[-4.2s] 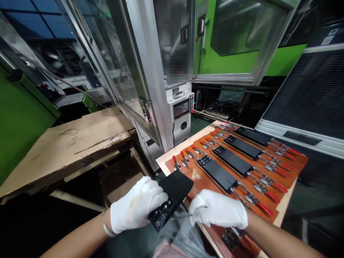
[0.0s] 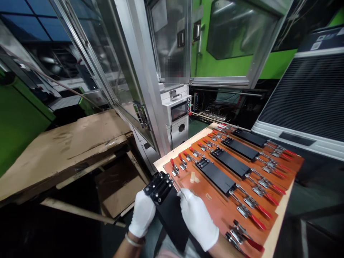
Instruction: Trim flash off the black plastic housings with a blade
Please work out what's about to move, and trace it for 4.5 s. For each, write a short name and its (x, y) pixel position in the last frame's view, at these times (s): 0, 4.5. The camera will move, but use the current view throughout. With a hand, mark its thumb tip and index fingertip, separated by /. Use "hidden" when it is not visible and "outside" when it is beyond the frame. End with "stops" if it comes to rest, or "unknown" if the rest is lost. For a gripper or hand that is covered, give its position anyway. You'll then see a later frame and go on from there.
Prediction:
black plastic housing: (169, 211) (164, 193)
thin metal trimming blade: (176, 186) (178, 195)
left hand: (156, 190)/(164, 184) (164, 192)/(161, 202)

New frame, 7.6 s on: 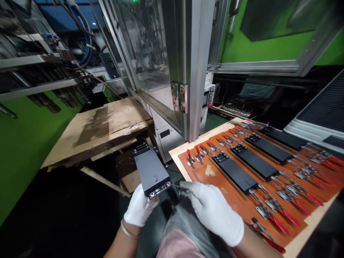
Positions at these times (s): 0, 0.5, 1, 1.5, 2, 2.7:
black plastic housing: (151, 171) (165, 177) (168, 179) (174, 179) (178, 178) (180, 178)
thin metal trimming blade: (180, 187) (179, 197) (182, 200) (194, 191) (186, 199) (181, 200)
left hand: (158, 187)/(154, 195) (165, 193)/(159, 200) (168, 195)/(160, 202) (174, 195)/(165, 202) (179, 192)/(171, 199) (181, 192)/(174, 201)
right hand: (191, 194)/(180, 189) (198, 196)/(189, 199) (201, 196)/(193, 201) (207, 194)/(199, 201) (203, 198)/(194, 203) (201, 198)/(189, 199)

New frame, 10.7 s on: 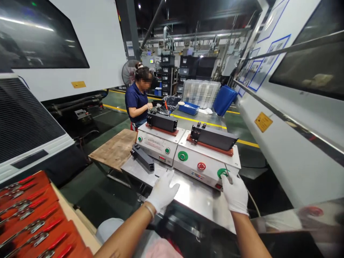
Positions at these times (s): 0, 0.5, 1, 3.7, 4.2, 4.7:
thin metal trimming blade: (227, 171) (234, 172) (160, 178) (156, 185) hidden hidden
left hand: (177, 184)/(174, 171) (185, 170)/(183, 157) (161, 234)/(163, 226) outside outside outside
right hand: (224, 175)/(222, 172) (225, 175)/(226, 180) (164, 181)/(163, 179) (157, 191)/(157, 193) outside outside

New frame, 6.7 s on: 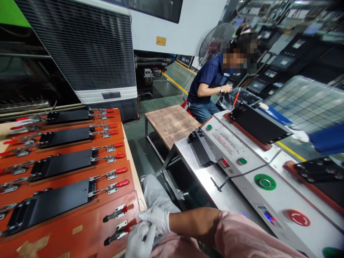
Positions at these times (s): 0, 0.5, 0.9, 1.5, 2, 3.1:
left hand: (152, 228)/(155, 227) (152, 228)/(155, 229) (153, 226)/(152, 235) (152, 226)/(153, 234) (152, 228)/(154, 230) unknown
right hand: (135, 214)/(141, 221) (136, 213)/(141, 221) (136, 214)/(141, 221) (137, 214)/(141, 221) (135, 213)/(141, 221) (224, 110)/(226, 117)

